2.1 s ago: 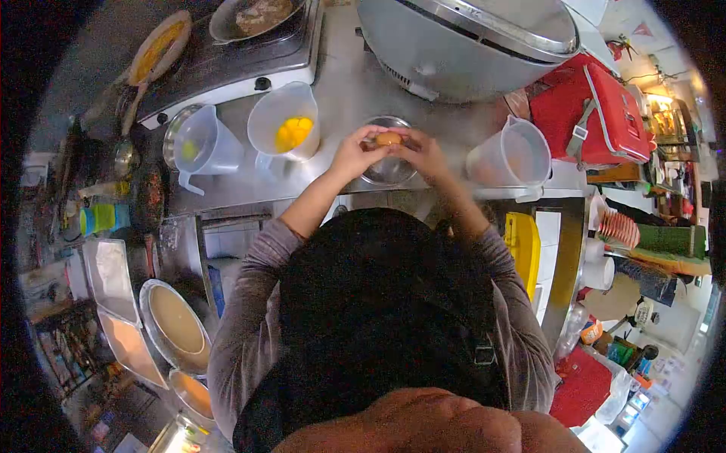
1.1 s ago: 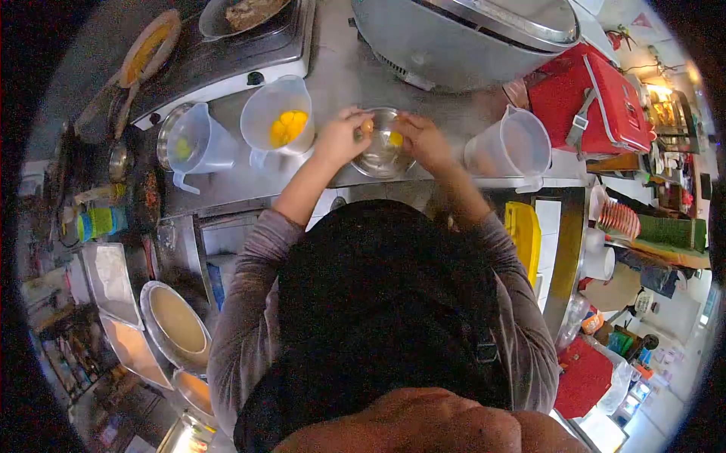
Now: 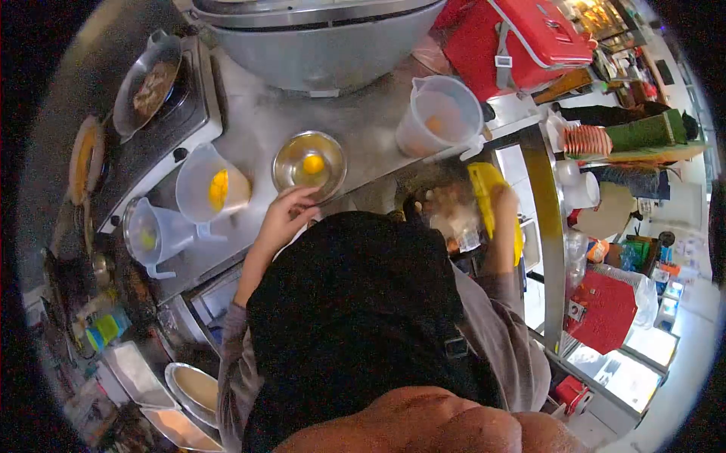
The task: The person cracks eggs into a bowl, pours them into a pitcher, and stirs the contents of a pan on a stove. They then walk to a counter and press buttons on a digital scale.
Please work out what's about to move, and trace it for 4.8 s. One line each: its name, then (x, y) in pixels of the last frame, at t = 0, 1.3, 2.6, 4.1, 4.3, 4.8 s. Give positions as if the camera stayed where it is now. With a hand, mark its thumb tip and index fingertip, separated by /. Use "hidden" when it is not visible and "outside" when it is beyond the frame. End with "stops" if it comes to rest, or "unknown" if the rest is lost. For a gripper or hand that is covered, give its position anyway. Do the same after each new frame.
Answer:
brown egg: hidden hidden (453, 103) (362, 139) (373, 156) (297, 164)
left hand: (316, 210)/(318, 188) (281, 240)/(275, 224) (298, 222)/(297, 204) (288, 216)/(285, 195) (288, 213)/(286, 194) (302, 179)/(296, 156)
right hand: (492, 186)/(499, 189) (437, 123)/(428, 114) (457, 120)/(446, 106) (357, 144)/(355, 127) (376, 155)/(369, 141) (307, 161)/(303, 148)

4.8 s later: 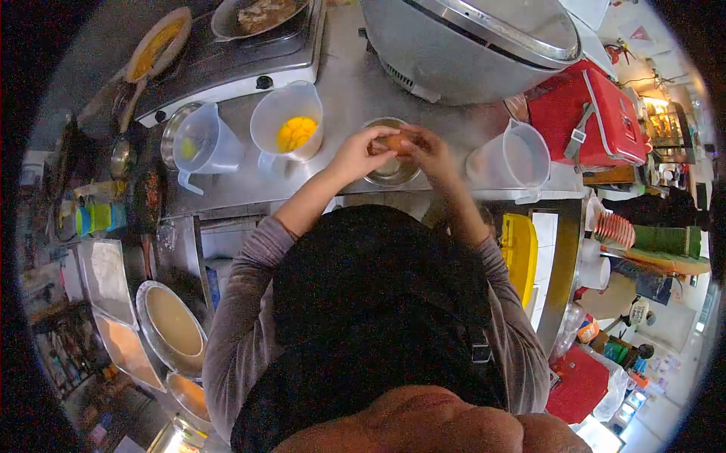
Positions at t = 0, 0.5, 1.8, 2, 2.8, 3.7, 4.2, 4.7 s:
brown egg: (392, 142) (392, 146) (397, 147) (395, 146) (414, 138) hidden hidden hidden
left hand: (391, 157)/(395, 135) (391, 156)/(386, 143) (395, 146)/(387, 138) (396, 145)/(387, 137) (418, 147)/(419, 127) (366, 191)/(368, 178) (327, 209)/(324, 196) (335, 206)/(333, 193)
right hand: (404, 144)/(402, 131) (394, 153)/(395, 138) (391, 154)/(390, 135) (391, 154)/(389, 133) (426, 133)/(411, 126) (512, 165)/(512, 158) (513, 171)/(509, 160) (517, 175)/(507, 161)

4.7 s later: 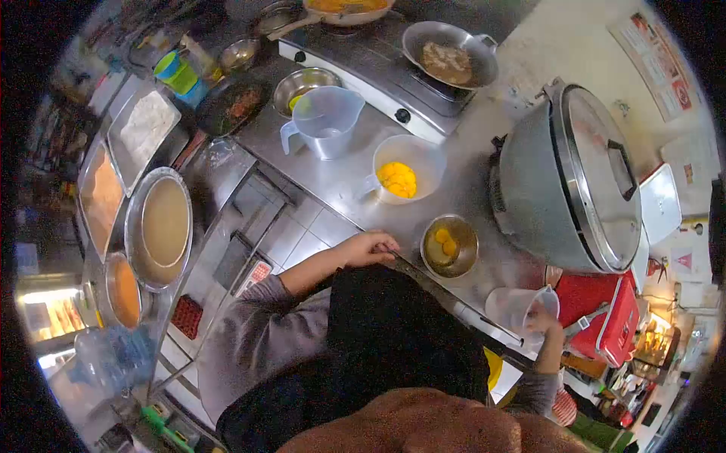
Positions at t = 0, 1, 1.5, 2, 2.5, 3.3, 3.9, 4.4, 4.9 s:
brown egg: hidden (500, 290) (477, 263) (468, 247) (463, 245) hidden hidden hidden hidden
left hand: (390, 260)/(395, 248) (423, 275)/(431, 268) (440, 255)/(452, 242) (462, 253)/(466, 239) (459, 251)/(461, 238) (465, 252)/(477, 237) (426, 258)/(439, 246) (385, 257)/(393, 244) (388, 259)/(396, 245)
right hand: (524, 326)/(523, 311) (493, 293)/(511, 286) (477, 270)/(483, 257) (468, 256)/(475, 242) (463, 258)/(470, 242) (487, 337)/(477, 327) (526, 311)/(530, 304) (508, 306)/(510, 300) (513, 312)/(513, 304)

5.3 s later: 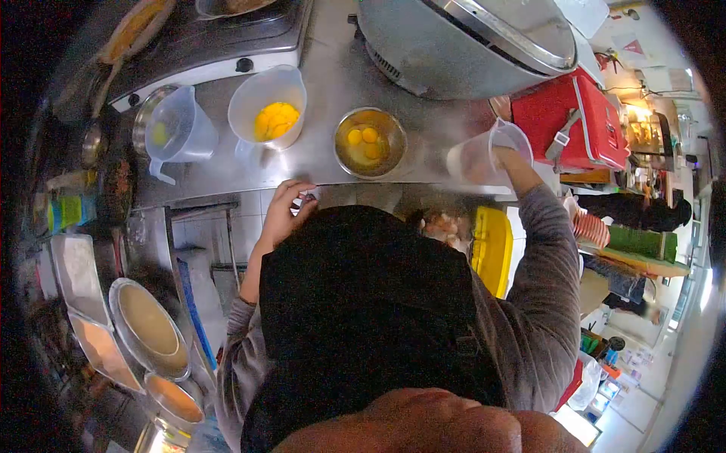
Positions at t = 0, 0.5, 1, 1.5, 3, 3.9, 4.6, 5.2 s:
brown egg: hidden (508, 156) (529, 153) (525, 148) (382, 133) (380, 132) (385, 115) hidden
left hand: (314, 204)/(313, 186) (328, 201)/(329, 183) (329, 201)/(333, 187) (324, 198)/(326, 182) (381, 142)/(380, 124) (379, 136)/(378, 123) (378, 127)/(392, 100) (320, 201)/(328, 186)
right hand: (492, 167)/(486, 158) (487, 157)/(484, 143) (527, 146)/(520, 139) (520, 150)/(527, 137) (386, 143)/(387, 127) (380, 143)/(381, 122) (394, 124)/(391, 103) (466, 223)/(457, 218)

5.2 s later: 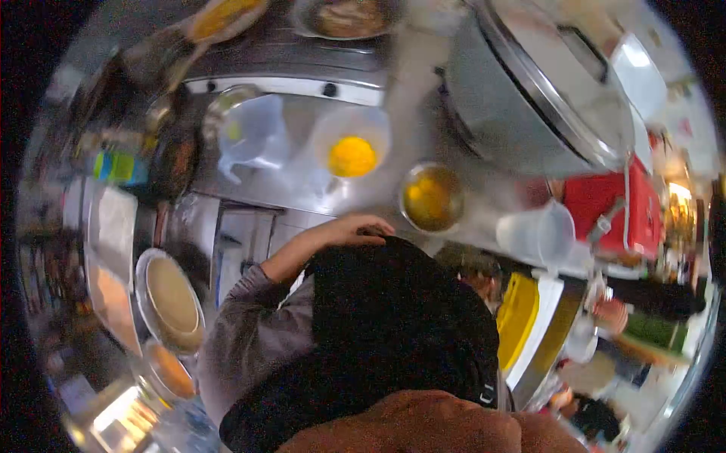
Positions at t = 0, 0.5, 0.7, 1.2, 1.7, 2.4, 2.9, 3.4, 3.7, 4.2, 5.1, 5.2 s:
green measuring scoop: (233, 131) (233, 131) (233, 131) (233, 131) (233, 131) (209, 113) outside (360, 3) (326, 1) (335, 1) (347, 5) (356, 2)
left hand: (380, 245)/(391, 232) (335, 244)/(344, 230) (329, 255)/(330, 243) (213, 192)/(211, 188) (182, 129)/(179, 126) (175, 128)/(170, 122) (166, 159)/(163, 156) (168, 170)/(168, 165) (172, 163)/(172, 157) (172, 169)/(172, 164) stops
right hand: (501, 290)/(494, 283) (459, 288)/(456, 284) (440, 273)/(436, 270) (293, 234)/(269, 232) (229, 124)/(233, 113) (214, 100)/(217, 96) outside outside/(383, 1) (333, 6)/(340, 5) (346, 5)/(352, 6) (356, 0)/(362, 3) outside

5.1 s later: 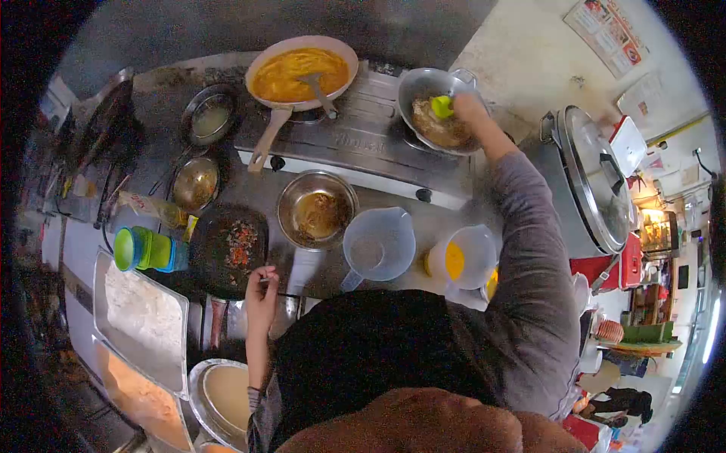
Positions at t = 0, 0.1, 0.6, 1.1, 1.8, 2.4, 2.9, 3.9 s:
green measuring scoop: (441, 106) (448, 104) (441, 102) (442, 109) (427, 111) (441, 96) (450, 107) (462, 117)
right hand: (455, 106)/(456, 108) (459, 99)/(459, 102) (452, 113)/(453, 114) (458, 103)/(460, 104) (439, 105)/(441, 106) (451, 98)/(453, 100) (461, 106)/(464, 108) (480, 113)/(486, 116)

